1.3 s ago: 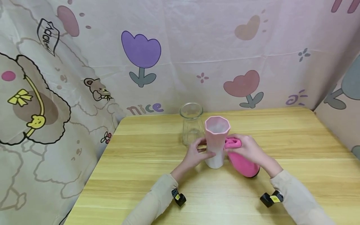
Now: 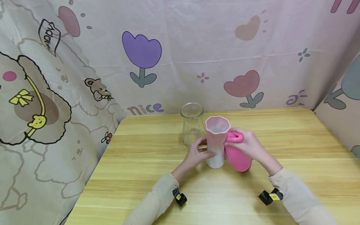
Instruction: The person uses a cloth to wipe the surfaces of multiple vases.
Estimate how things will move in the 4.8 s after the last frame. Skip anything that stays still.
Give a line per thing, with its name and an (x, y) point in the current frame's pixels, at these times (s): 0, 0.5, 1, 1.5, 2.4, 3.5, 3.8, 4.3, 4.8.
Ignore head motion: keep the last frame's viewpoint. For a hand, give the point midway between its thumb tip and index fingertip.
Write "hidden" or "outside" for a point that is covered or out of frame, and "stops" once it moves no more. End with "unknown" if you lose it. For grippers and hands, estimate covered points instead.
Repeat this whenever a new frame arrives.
pink cloth: (237, 154) (239, 157) (240, 163) (245, 169) (250, 160) (244, 142) (238, 149) (238, 151) (239, 157)
right hand: (224, 138) (223, 144) (221, 149) (223, 155) (231, 146) (232, 131) (224, 136) (223, 139) (220, 145)

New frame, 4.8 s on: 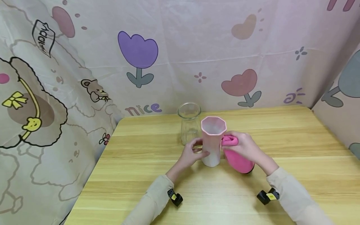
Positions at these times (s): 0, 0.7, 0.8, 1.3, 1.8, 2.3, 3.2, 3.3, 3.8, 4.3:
pink cloth: (237, 156) (243, 147) (243, 138) (235, 155) (235, 149) (237, 155) (249, 164) (256, 162) (271, 161) hidden
left hand: (204, 147) (204, 147) (204, 147) (204, 147) (204, 147) (204, 147) (202, 147) (200, 148) (185, 150) unknown
right hand: (218, 145) (227, 133) (229, 126) (219, 140) (221, 136) (219, 142) (229, 147) (236, 144) (256, 141) unknown

